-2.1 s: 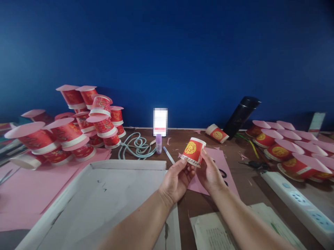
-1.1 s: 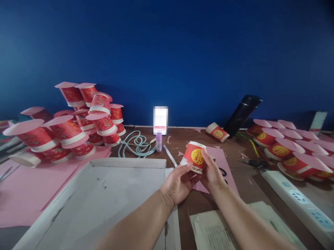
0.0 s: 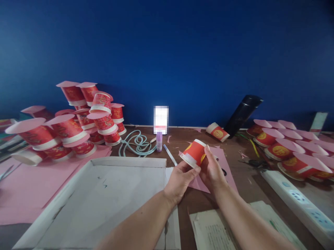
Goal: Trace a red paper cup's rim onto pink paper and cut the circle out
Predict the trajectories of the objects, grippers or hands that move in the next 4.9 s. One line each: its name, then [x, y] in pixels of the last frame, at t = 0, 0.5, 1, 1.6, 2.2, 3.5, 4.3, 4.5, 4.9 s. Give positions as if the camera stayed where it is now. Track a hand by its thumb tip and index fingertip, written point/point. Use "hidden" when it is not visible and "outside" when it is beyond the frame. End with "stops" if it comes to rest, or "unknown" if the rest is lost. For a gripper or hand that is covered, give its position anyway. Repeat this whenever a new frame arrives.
red paper cup with gold emblem: [194, 153] [193, 154] [185, 154] [183, 152] [182, 151] [180, 151] [183, 150] stops
white marker pen: hidden hidden [215, 155] [204, 169] [205, 169] [207, 170] [204, 168] stops
left hand: [202, 168]/[202, 157] [187, 158]/[191, 156] [187, 159]/[188, 156] [188, 160]/[188, 153] [189, 160]/[188, 154] [187, 158]/[186, 155] stops
right hand: [206, 145]/[197, 143] [204, 147]/[198, 142] [207, 151]/[211, 140] [195, 164]/[193, 151] [194, 163]/[190, 157] [196, 164]/[193, 157] [194, 162]/[190, 155] stops

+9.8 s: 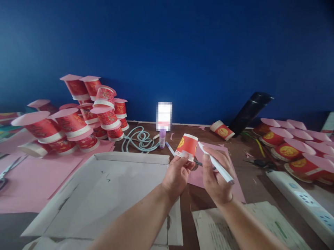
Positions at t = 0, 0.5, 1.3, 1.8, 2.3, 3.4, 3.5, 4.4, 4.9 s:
white marker pen: [216, 164] [211, 163] [210, 163] [210, 163] [210, 164] [210, 163] [212, 163] [211, 163] [207, 161]
right hand: [205, 157]/[204, 149] [200, 158]/[198, 152] stops

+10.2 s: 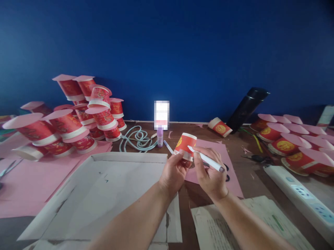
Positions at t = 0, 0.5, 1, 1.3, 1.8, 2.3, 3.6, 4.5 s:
white marker pen: [207, 159] [207, 159] [206, 159] [206, 159] [206, 159] [206, 160] [213, 164] [207, 153]
right hand: [196, 155]/[194, 150] [196, 155]/[193, 149] [196, 155]/[193, 150] [196, 155]/[193, 150] [195, 155]/[193, 150] [195, 156]/[193, 151] [199, 156]/[197, 147] [194, 148]/[195, 145]

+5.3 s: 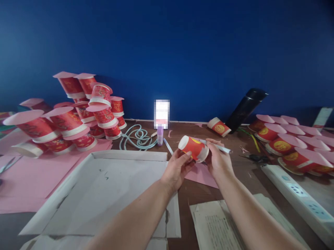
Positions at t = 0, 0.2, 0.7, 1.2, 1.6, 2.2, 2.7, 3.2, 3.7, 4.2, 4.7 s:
red paper cup with gold emblem: [194, 149] [193, 151] [189, 146] stops
white marker pen: [217, 147] [218, 147] [225, 147] [210, 159] [213, 160] stops
left hand: [191, 151]/[189, 147] [187, 148]/[186, 143] [183, 147]/[184, 148] [182, 147]/[180, 144] [182, 148]/[180, 144] [183, 148]/[182, 144] stops
right hand: [206, 141]/[208, 140] [205, 142]/[207, 141] [217, 141]/[216, 134] [199, 153]/[197, 149] [200, 152]/[200, 148] [200, 153]/[199, 149] stops

